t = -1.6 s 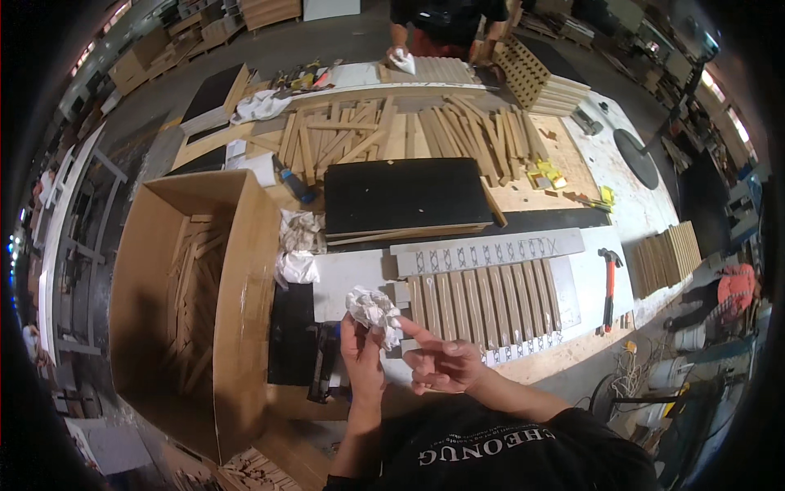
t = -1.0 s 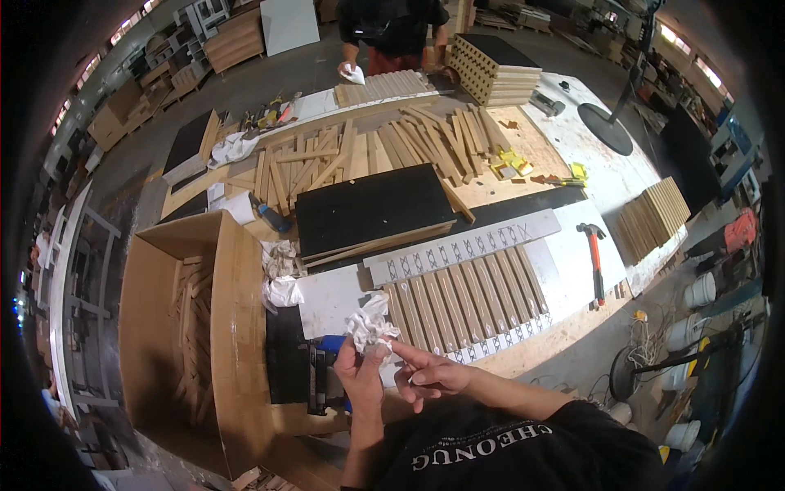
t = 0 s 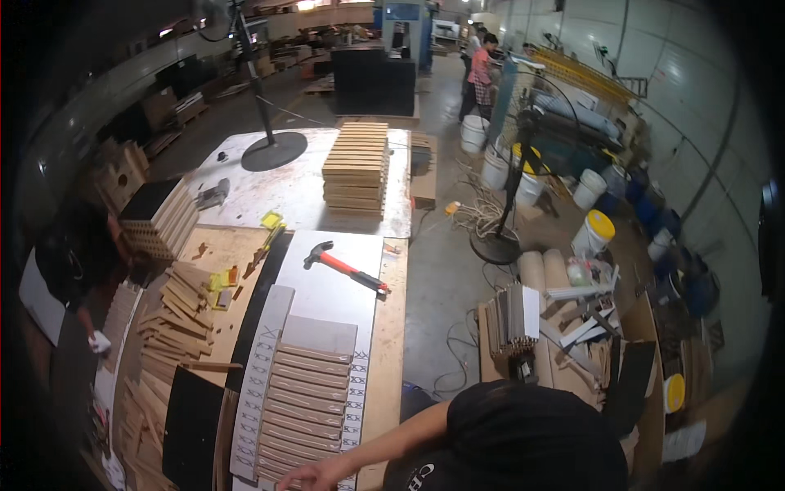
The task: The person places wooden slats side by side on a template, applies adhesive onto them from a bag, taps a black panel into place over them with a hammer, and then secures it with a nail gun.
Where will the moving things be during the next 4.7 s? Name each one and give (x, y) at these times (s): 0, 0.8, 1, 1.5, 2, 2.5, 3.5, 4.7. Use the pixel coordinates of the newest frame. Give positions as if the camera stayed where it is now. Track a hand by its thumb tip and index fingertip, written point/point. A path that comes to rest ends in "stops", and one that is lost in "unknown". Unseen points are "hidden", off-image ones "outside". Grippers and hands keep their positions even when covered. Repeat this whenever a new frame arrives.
left hand: (285, 483)/(270, 482) (379, 302)/(359, 292) (410, 254)/(403, 239) (400, 260)/(393, 246) (399, 264)/(391, 253) (397, 267)/(388, 253) (401, 262)/(392, 247) (434, 276)/(418, 278)
right hand: outside (420, 271)/(417, 279) (466, 232)/(463, 239) (459, 199)/(458, 203) (443, 187)/(441, 191) (453, 182)/(451, 185) (446, 183)/(445, 188) (400, 207)/(395, 207)

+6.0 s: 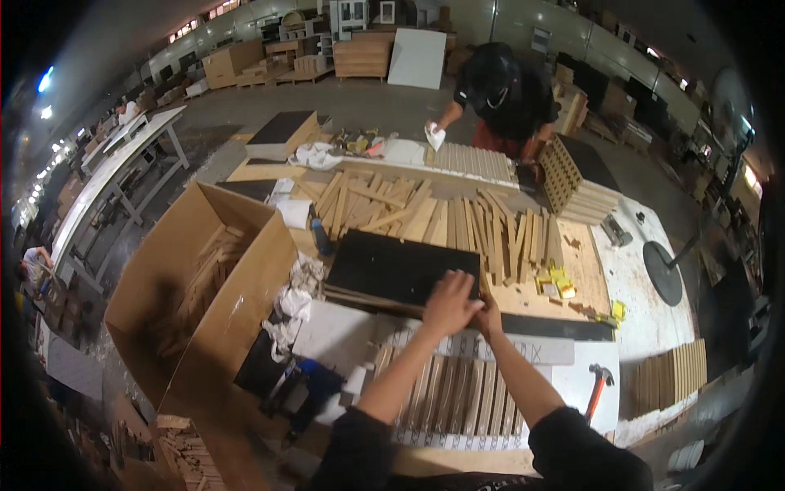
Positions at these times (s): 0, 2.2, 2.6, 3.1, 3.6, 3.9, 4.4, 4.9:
black rectangular panel: (402, 269) (438, 287) (426, 401) outside outside outside (546, 445) (478, 441)
left hand: (473, 305)/(463, 278) (341, 305)/(333, 289) (314, 379)/(303, 373) (301, 468)/(291, 429) (505, 468)/(514, 436) (264, 413)/(286, 399) (318, 402)/(347, 346) (375, 413)/(368, 398)
right hand: (467, 303)/(476, 289) (512, 323)/(520, 296) (573, 342)/(532, 320) (542, 424)/(519, 388) (528, 460)/(516, 439) (580, 452)/(572, 416) (639, 406)/(641, 386) (525, 427)/(535, 406)

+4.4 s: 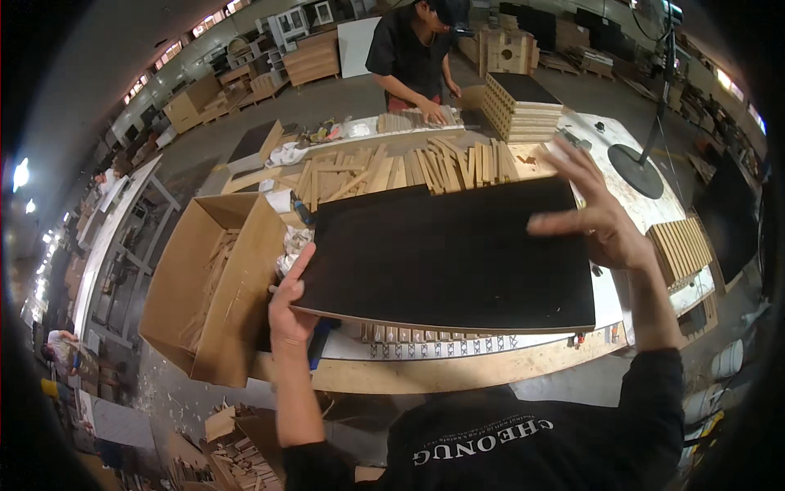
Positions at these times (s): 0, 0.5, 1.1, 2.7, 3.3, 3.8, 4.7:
black rectangular panel: (448, 258) (445, 332) (437, 311) (437, 314) (436, 308) (445, 310) (430, 304)
left hand: (293, 286)/(313, 250) (374, 338)/(365, 326) (369, 315)/(362, 308) (367, 315)/(366, 317) (373, 301)/(371, 304) (377, 303)/(376, 307) (361, 321)/(358, 323)
right hand: (570, 236)/(548, 207) (517, 326)/(522, 306) (505, 310)/(515, 287) (508, 297)/(504, 293) (520, 290)/(517, 287) (528, 291)/(529, 284) (507, 313)/(509, 307)

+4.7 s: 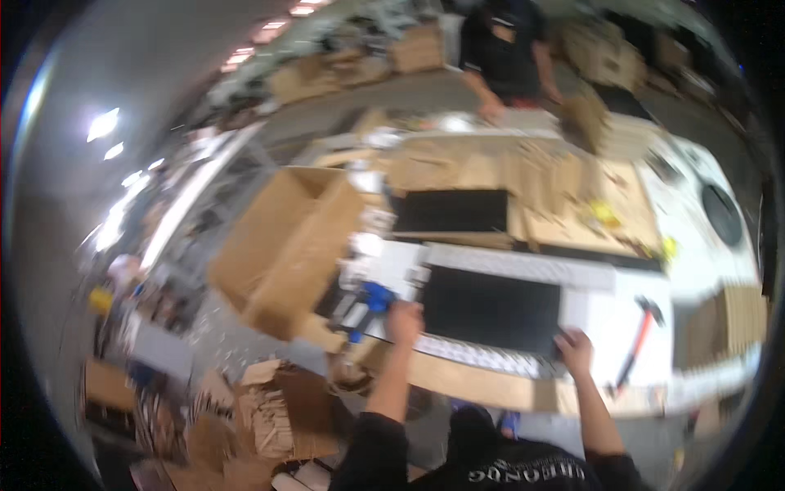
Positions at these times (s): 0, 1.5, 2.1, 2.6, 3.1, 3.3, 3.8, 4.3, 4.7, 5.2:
left hand: (418, 311)/(415, 312) (426, 338)/(429, 312) (418, 335)/(421, 313) (418, 333)/(422, 311) (417, 334)/(422, 312) (417, 331)/(421, 311) (415, 333)/(421, 314) (431, 338)/(431, 312) (435, 336)/(436, 312) (421, 332)/(428, 319)
right hand: (559, 340)/(564, 335) (550, 363)/(554, 347) (507, 355)/(506, 339) (519, 357)/(521, 341) (533, 360)/(534, 342) (522, 359)/(522, 338) (469, 348)/(465, 328) (468, 345)/(464, 328) (458, 346)/(464, 327) (453, 344)/(448, 327)

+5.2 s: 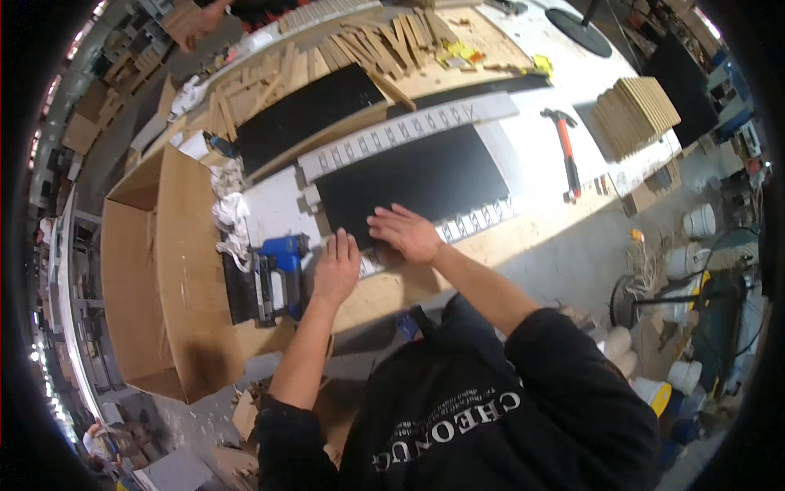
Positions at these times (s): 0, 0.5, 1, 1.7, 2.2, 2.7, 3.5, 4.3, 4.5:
left hand: (351, 256)/(348, 239) (343, 259)/(345, 238) (347, 258)/(346, 238) (341, 257)/(343, 237) (339, 260)/(340, 237) (336, 261)/(338, 236) (331, 262)/(331, 237) stops
right hand: (393, 245)/(376, 232) (406, 242)/(389, 227) (406, 240)/(388, 230) (408, 236)/(398, 220) (417, 231)/(406, 216) (420, 229)/(412, 211) (464, 230)/(478, 214) (434, 232)/(462, 210) (450, 223)/(467, 205)

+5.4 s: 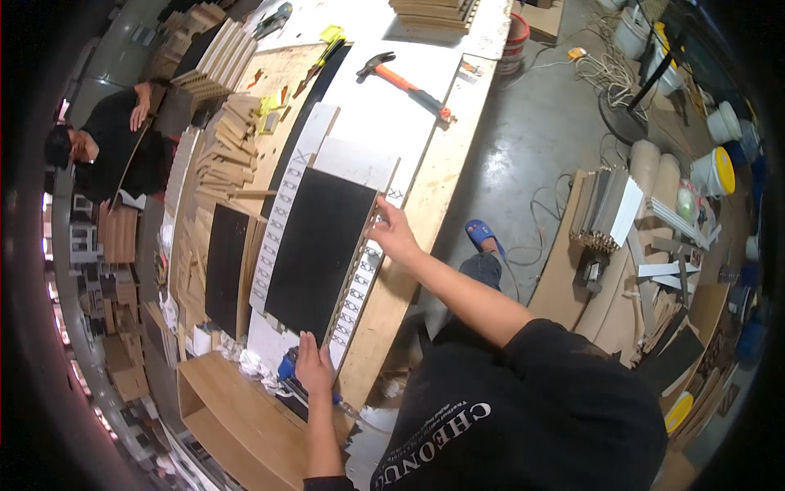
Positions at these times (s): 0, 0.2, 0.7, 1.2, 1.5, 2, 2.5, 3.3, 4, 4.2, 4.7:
orange-handled claw hammer: (404, 83) (404, 83) (404, 83) (404, 83) (405, 86) (385, 128) (295, 215) (302, 323) (291, 350) (333, 352) (330, 349)
left hand: (323, 349)/(310, 335) (325, 348)/(311, 334) (328, 357)/(317, 348) (323, 369)/(313, 372) (325, 375)/(312, 377) (370, 171)/(377, 168) (302, 227)/(299, 230) (322, 335)/(306, 337) (312, 343)/(293, 346) (351, 349)/(339, 353) (344, 346)/(328, 349)
right hand: (367, 231)/(376, 200) (372, 235)/(379, 199) (340, 335)/(323, 333) (331, 343)/(323, 337) (401, 135)/(401, 104) (417, 149)/(407, 145) (347, 204)/(347, 194) (330, 276)/(303, 264) (328, 292)/(305, 285) (328, 289)/(304, 284) (321, 244)/(298, 237)

